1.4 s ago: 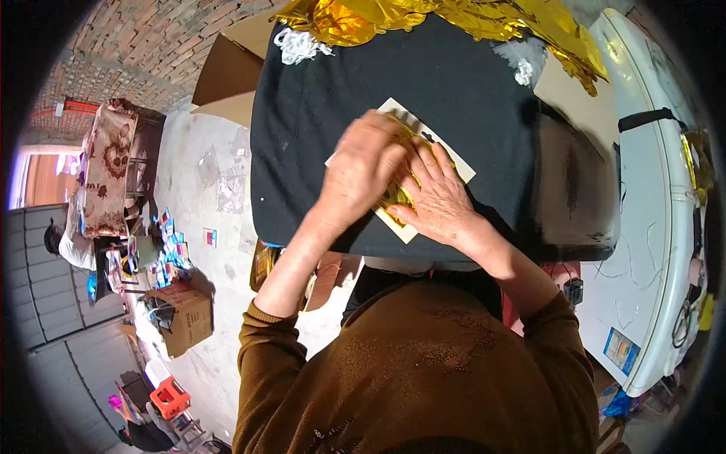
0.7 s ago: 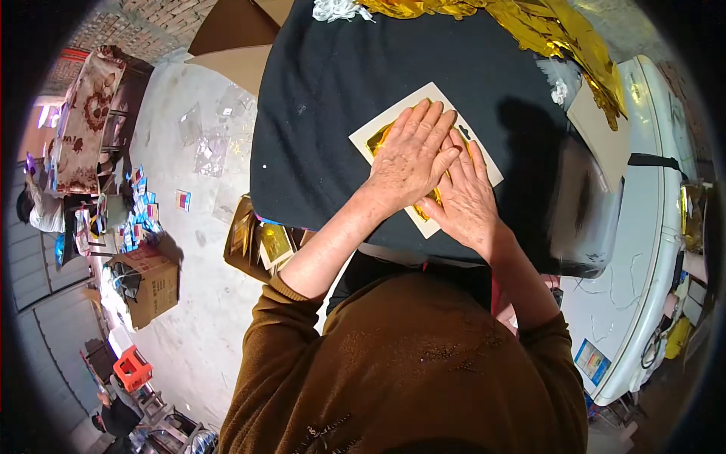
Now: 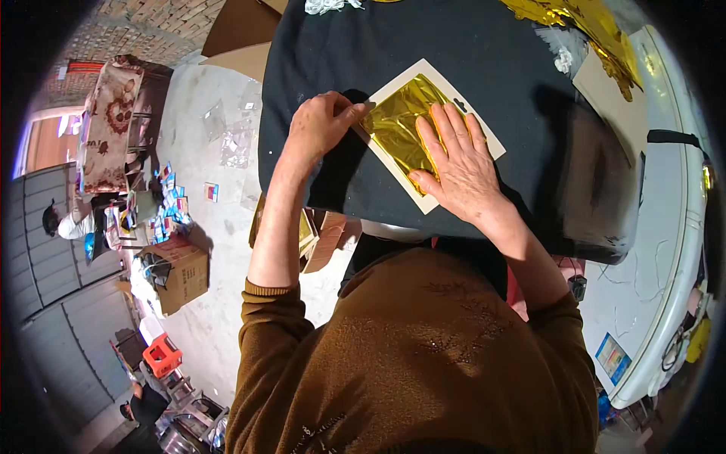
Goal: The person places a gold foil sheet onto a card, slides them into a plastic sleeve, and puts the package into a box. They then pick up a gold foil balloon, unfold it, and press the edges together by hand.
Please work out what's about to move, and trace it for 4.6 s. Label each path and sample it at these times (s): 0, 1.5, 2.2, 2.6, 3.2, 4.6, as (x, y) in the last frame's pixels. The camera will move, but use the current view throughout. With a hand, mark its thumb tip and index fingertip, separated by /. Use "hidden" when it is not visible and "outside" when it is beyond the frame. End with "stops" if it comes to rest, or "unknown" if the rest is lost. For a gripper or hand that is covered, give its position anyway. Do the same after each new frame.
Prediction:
folded gold foil sheet: (417, 132) (424, 141) (429, 138) (428, 141) (456, 142) (475, 137)
cream backing card with printed front: (424, 134) (428, 137) (429, 134) (427, 136) (454, 139) (474, 138)
left hand: (363, 109)/(346, 106) (429, 123)/(437, 92) (429, 127)/(437, 93) (430, 128)/(438, 95) (455, 154)/(436, 108) (477, 184)/(491, 140)
right hand: (412, 173)/(422, 120) (411, 173)/(425, 121) (495, 156)/(508, 138) (485, 144)/(497, 139) (490, 110)/(488, 98) (503, 200)/(504, 181)

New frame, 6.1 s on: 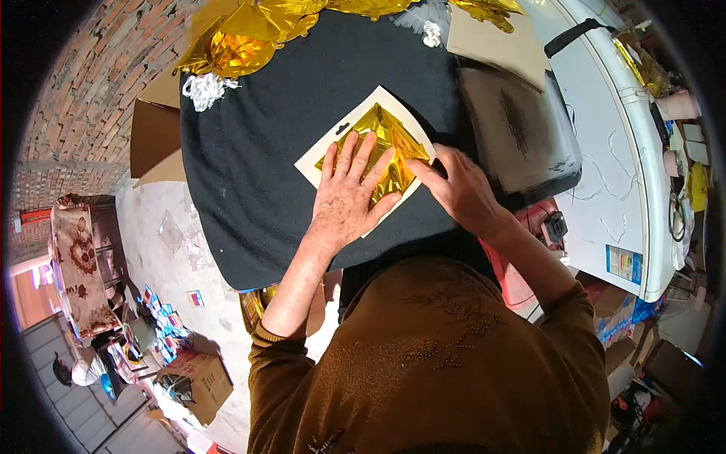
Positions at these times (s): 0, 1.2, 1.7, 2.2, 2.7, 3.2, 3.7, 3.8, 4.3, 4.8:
folded gold foil sheet: (372, 159) (379, 158) (383, 157) (394, 188) (404, 171) (393, 179) (394, 177) (393, 176) (405, 181) (419, 189)
cream backing card with printed front: (369, 161) (376, 159) (377, 158) (389, 184) (401, 172) (392, 181) (388, 181) (391, 182) (425, 160) (406, 187)
clear plastic sleeve: hidden hidden hidden hidden (526, 128) (382, 62) (271, 149) (258, 160) (290, 178) (309, 180)
left hand: (400, 195)/(391, 151) (371, 166)/(366, 126) (399, 141)/(398, 111) (434, 170)/(432, 125) (514, 171)/(520, 154) (307, 33)/(324, 47) (232, 168)/(227, 150) (226, 173)/(223, 158) (260, 156)/(267, 144) (296, 139)/(289, 114)
right hand: (431, 182)/(414, 162) (383, 183)/(380, 156) (386, 185)/(380, 158) (389, 217)/(387, 182) (401, 207)/(405, 175) (402, 208)/(395, 174) (417, 202)/(397, 168) (420, 199)/(403, 162) (457, 194)/(436, 180) (434, 234)/(418, 193)

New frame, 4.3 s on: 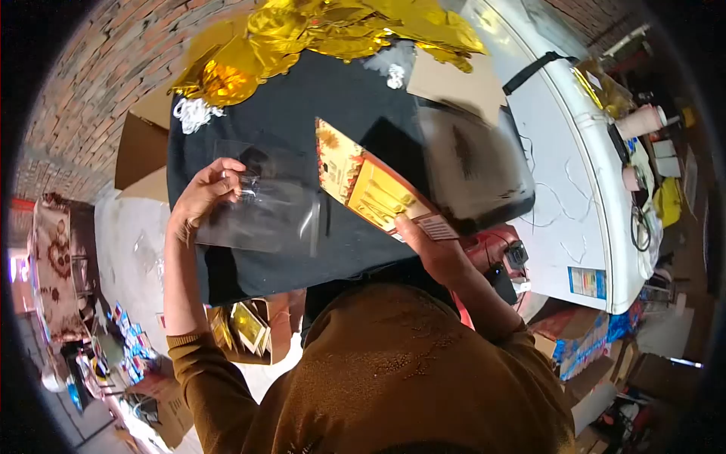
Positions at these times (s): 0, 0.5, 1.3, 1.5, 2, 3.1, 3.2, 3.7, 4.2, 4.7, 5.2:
folded gold foil sheet: (357, 207) (367, 211) (370, 213) (371, 214) (342, 246) (338, 228) (339, 230) (336, 233) (333, 221) (319, 213) (314, 212)
cream backing card with printed front: (374, 187) (355, 209) (383, 187) (361, 217) (338, 249) (333, 231) (334, 233) (331, 235) (326, 224) (314, 216) (310, 215)
clear plastic sleeve: (261, 202) (278, 206) (266, 179) (273, 187) (269, 185) (263, 198) (259, 201) (256, 208) (258, 198) (251, 188) (248, 179)
left hand: (237, 179)/(243, 170) (269, 169)/(265, 145) (301, 210)/(293, 185) (295, 207)/(287, 187) (294, 198)/(284, 198) (294, 212)/(288, 208) (290, 210)/(282, 208) (295, 222)/(287, 210) (298, 214)/(287, 209) (223, 228)/(219, 220) (235, 214)/(256, 212)
right hand: (401, 215)/(384, 205) (380, 250)/(365, 215) (409, 217)/(405, 202) (384, 251)/(374, 210) (364, 260)/(344, 235) (357, 244)/(338, 222) (361, 243)/(339, 225) (355, 249)/(336, 227) (345, 241)/(327, 217) (337, 229)/(318, 206) (332, 223)/(315, 203)

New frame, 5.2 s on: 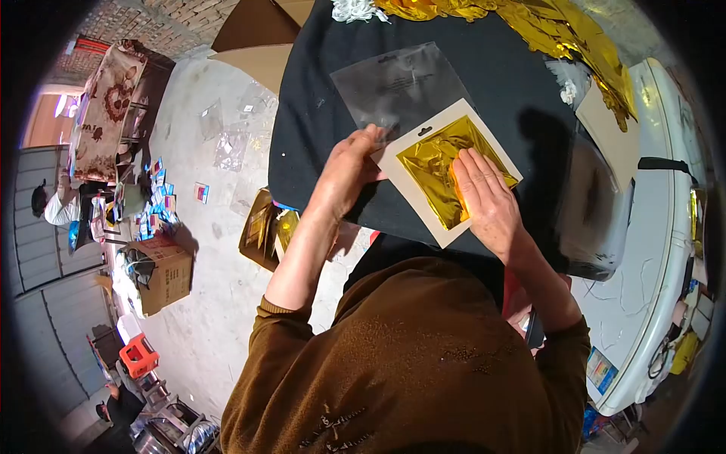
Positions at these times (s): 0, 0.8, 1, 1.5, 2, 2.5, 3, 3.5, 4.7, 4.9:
folded gold foil sheet: (454, 168) (452, 172) (451, 169) (445, 172) (448, 177) (449, 172) (455, 179) (448, 175) (426, 146) (425, 143)
cream backing card with printed front: (448, 169) (446, 171) (446, 171) (441, 173) (445, 176) (446, 171) (453, 179) (447, 173) (425, 145) (424, 141)
clear plastic sleeve: (399, 96) (392, 108) (389, 102) (388, 105) (394, 110) (391, 104) (393, 105) (388, 101) (374, 93) (376, 90)
left hand: (370, 123)/(386, 134) (366, 146)/(389, 155) (372, 140)/(390, 141) (376, 137)/(397, 129) (398, 148)/(394, 122) (408, 150)/(408, 131) (413, 156)/(413, 133) (407, 149)/(415, 132) (391, 134)/(395, 118) (390, 129)/(397, 112)
right hand: (465, 190)/(461, 161) (463, 196)/(457, 163) (459, 194)/(453, 161) (453, 197)/(442, 164) (457, 205)/(443, 171) (452, 201)/(443, 168) (460, 209)/(449, 177) (454, 203)/(441, 172) (433, 171)/(418, 143) (433, 168)/(418, 140)

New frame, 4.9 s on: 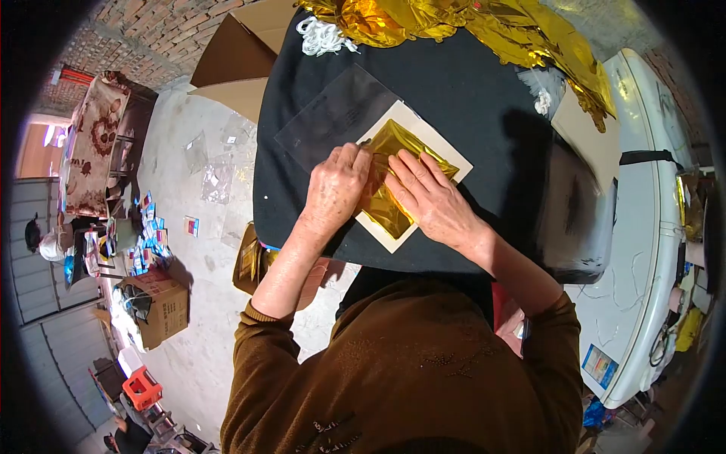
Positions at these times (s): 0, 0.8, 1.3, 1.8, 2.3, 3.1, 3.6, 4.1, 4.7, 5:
folded gold foil sheet: (398, 176) (397, 171) (394, 151) (412, 148) (421, 145) (427, 251) (427, 261) (424, 266) (428, 268) (433, 265)
cream backing card with printed front: (397, 175) (396, 170) (392, 154) (411, 150) (421, 146) (430, 249) (429, 259) (426, 264) (429, 266) (433, 263)
clear plastic sleeve: (346, 128) (365, 136) (367, 127) (395, 118) (414, 117) (432, 222) (429, 232) (429, 239) (431, 246) (437, 244)
left hand: (363, 166)/(368, 149) (379, 178)/(382, 163) (299, 162)/(306, 142) (362, 155)/(400, 139) (386, 181)/(400, 169) (386, 280)/(389, 259) (389, 287)/(392, 270) (378, 286)/(385, 269) (381, 289)/(390, 280) (372, 289)/(387, 279)
right hand: (408, 200)/(392, 174) (406, 195)/(398, 172) (411, 172)/(399, 141) (417, 174)/(418, 136) (422, 174)/(425, 137) (467, 294)/(459, 273) (476, 293)/(467, 281) (478, 291)/(470, 301) (476, 303)/(466, 295) (476, 305)/(466, 295)

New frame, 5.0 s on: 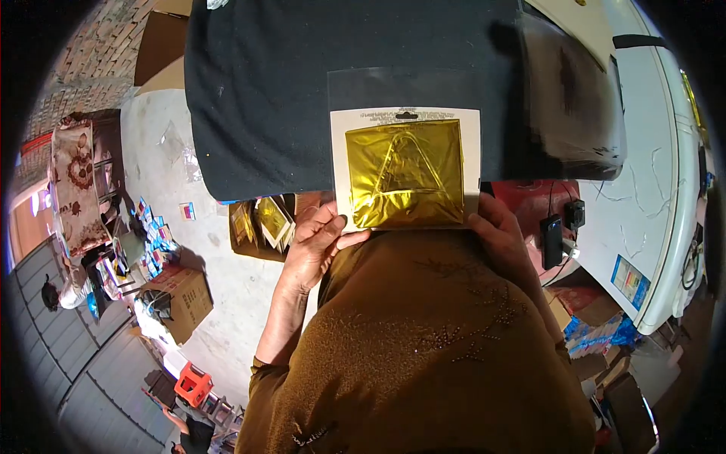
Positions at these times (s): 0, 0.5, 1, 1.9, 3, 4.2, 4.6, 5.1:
folded gold foil sheet: (405, 174) (406, 180) (407, 165) (404, 157) (390, 137) (379, 114) (356, 62) (365, 64)
cream backing card with printed front: (405, 171) (405, 172) (406, 158) (403, 158) (394, 143) (385, 115) (360, 64) (368, 67)
clear plastic sleeve: (404, 148) (403, 154) (405, 147) (401, 147) (393, 141) (385, 118) (360, 69) (368, 73)
left hand: (338, 217)/(355, 201) (345, 218)/(350, 234) (350, 210)/(351, 194) (359, 214)/(359, 196) (352, 206)/(358, 198) (347, 192)/(348, 192) (325, 141)/(330, 148) (337, 134)/(307, 150)
right hand: (471, 214)/(458, 204) (468, 210)/(461, 218) (474, 200)/(471, 190) (467, 207)/(458, 197) (458, 197)/(454, 198) (458, 173)/(470, 189) (446, 116)/(464, 138) (442, 116)/(463, 118)

